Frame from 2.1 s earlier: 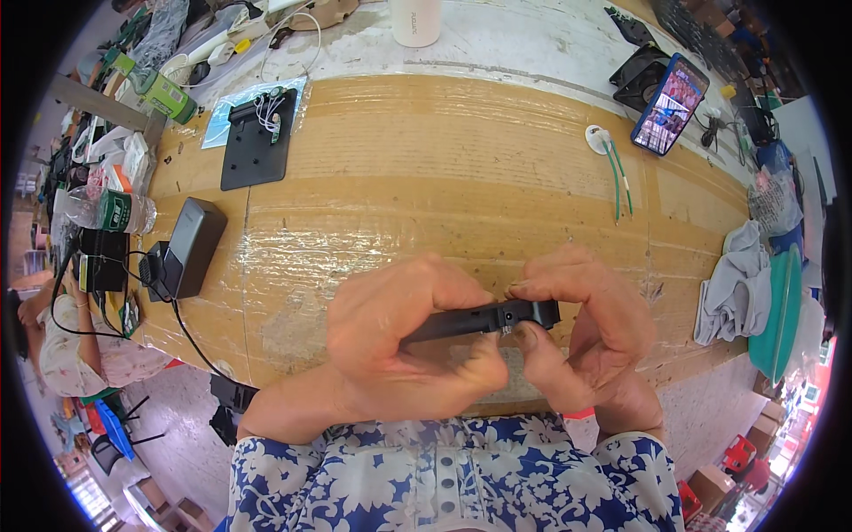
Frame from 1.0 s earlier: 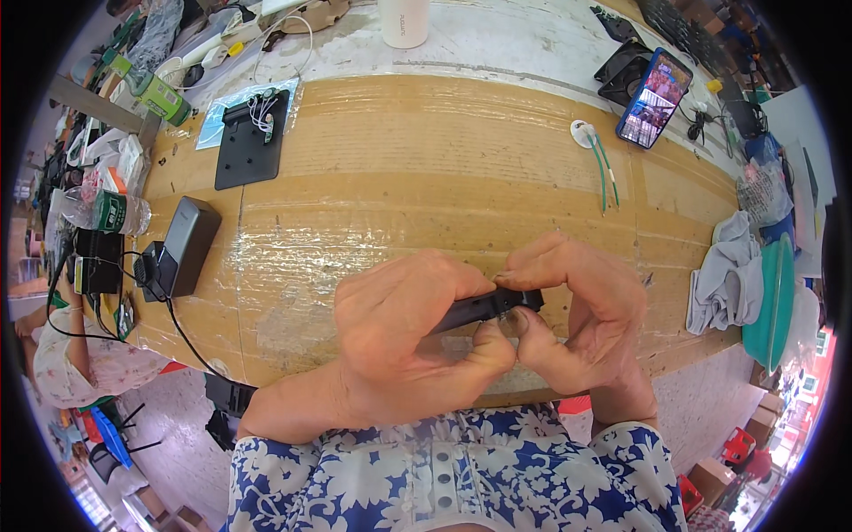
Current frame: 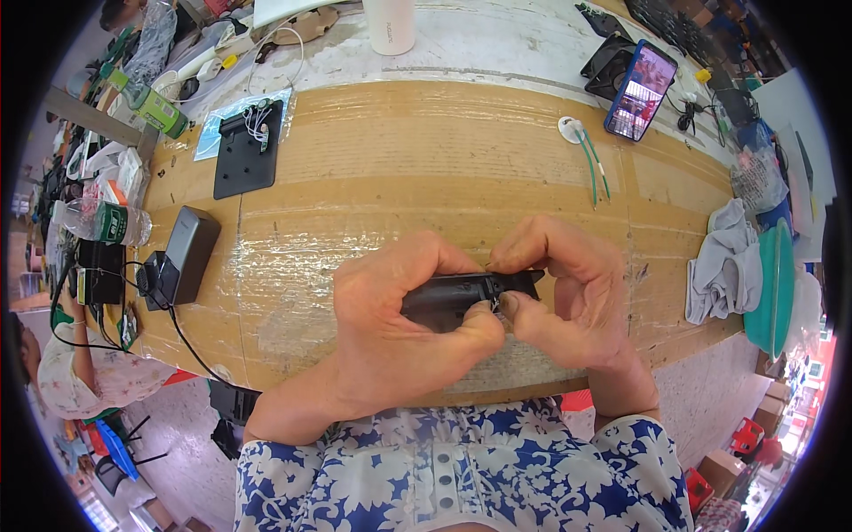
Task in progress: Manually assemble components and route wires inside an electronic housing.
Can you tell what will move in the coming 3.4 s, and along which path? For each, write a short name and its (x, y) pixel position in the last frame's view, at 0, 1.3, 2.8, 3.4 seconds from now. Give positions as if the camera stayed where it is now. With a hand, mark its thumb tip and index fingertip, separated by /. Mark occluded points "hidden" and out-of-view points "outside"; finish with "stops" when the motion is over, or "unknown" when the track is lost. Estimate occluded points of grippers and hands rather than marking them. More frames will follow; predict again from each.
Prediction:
black plastic housing with white wires: (463, 294) (439, 335) (451, 320) (442, 320)
left hand: (477, 299)/(466, 285) (455, 289)/(462, 269) (435, 239)/(450, 223) (435, 255)/(443, 242)
right hand: (515, 308)/(516, 281) (505, 261)/(492, 246) (492, 267)/(472, 220) (479, 294)/(461, 238)

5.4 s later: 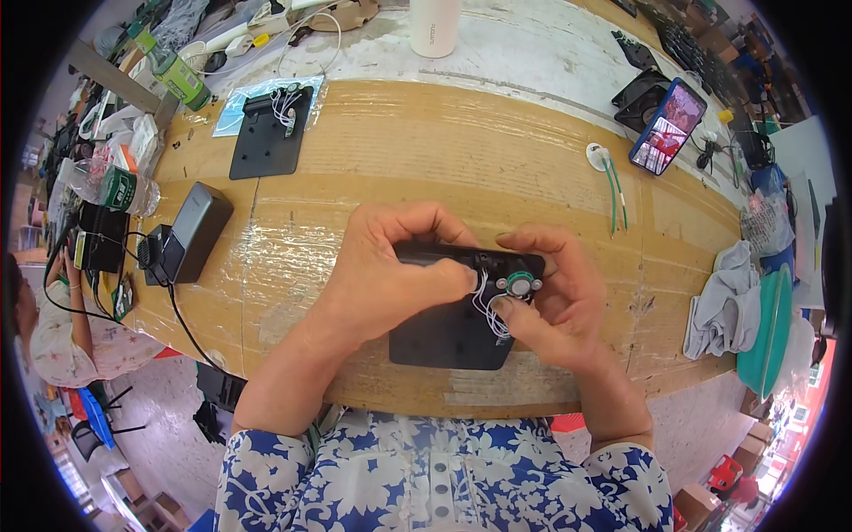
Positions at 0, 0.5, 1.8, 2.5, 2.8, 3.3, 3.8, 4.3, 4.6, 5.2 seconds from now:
black plastic housing with white wires: (459, 309) (478, 309) (467, 331) (461, 315) (466, 310) (461, 320) (461, 317) (484, 247) (474, 245) (476, 225)
left hand: (466, 278)/(468, 257) (481, 334)/(485, 301) (472, 288)/(477, 259) (467, 278)/(475, 254) (472, 273)/(472, 261) (457, 275)/(454, 273) (459, 268)/(457, 260) (456, 233)/(472, 210) (426, 215)/(439, 197) (439, 222)/(448, 207)
right hand: (503, 301)/(511, 236) (517, 325)/(544, 290) (516, 292)/(503, 231) (505, 298)/(498, 245) (509, 302)/(502, 250) (496, 308)/(482, 261) (493, 302)/(481, 247) (518, 267)/(548, 193) (504, 275)/(526, 213) (538, 229)/(539, 187)

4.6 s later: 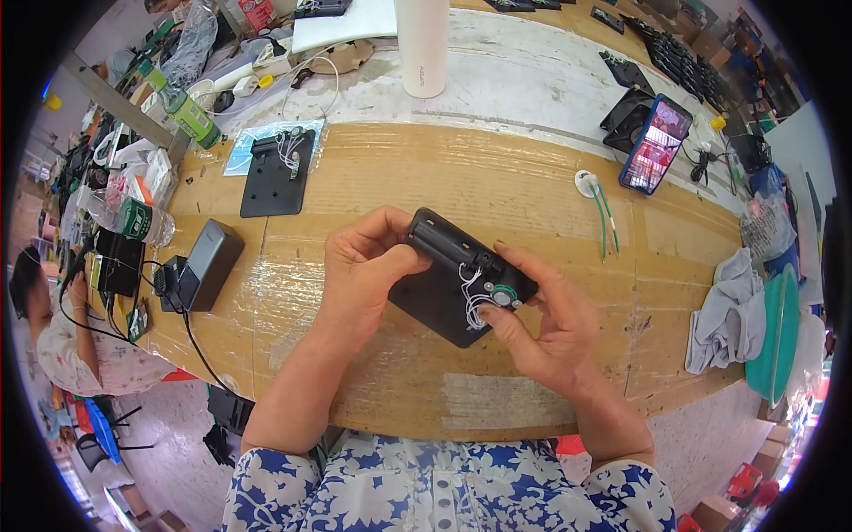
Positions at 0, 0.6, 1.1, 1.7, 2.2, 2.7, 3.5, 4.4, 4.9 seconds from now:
black plastic housing with white wires: (461, 278) (463, 259) (453, 266) (465, 269) (464, 242) (464, 245) (467, 253) (464, 254) (461, 257)
left hand: (416, 252)/(428, 235) (428, 258)/(436, 244) (416, 254)/(426, 244) (420, 239)/(431, 228) (415, 241)/(423, 225) (418, 245)/(429, 228) (438, 256)/(444, 228) (447, 260)/(450, 235) (443, 258)/(443, 235)
right hand: (490, 305)/(507, 246) (521, 260)/(524, 219) (544, 248)/(519, 253) (530, 245)/(512, 255) (530, 226)/(511, 246) (526, 220)/(506, 247) (518, 236)/(506, 222) (518, 242)/(510, 223) (513, 245)/(504, 225)

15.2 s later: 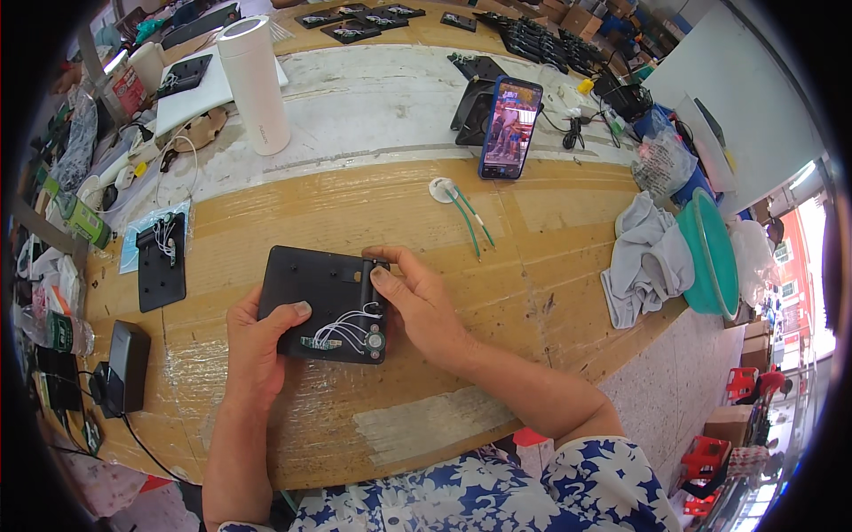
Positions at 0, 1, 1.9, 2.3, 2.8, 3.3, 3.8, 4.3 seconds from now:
black plastic housing with white wires: (324, 303) (322, 305) (322, 306) (321, 305) (324, 305) (323, 305) (322, 300) (303, 285)
left hand: (305, 309)/(301, 283) (304, 308)/(300, 284) (303, 308)/(299, 285) (302, 308)/(301, 284) (305, 309)/(300, 284) (304, 309)/(299, 284) (304, 307)/(297, 281) (281, 292)/(274, 277)
right hand: (377, 269)/(364, 261) (376, 270)/(363, 262) (375, 272)/(360, 261) (375, 271)/(360, 260) (377, 271)/(366, 258) (375, 270)/(361, 262) (374, 270)/(365, 249) (353, 309)/(364, 248)

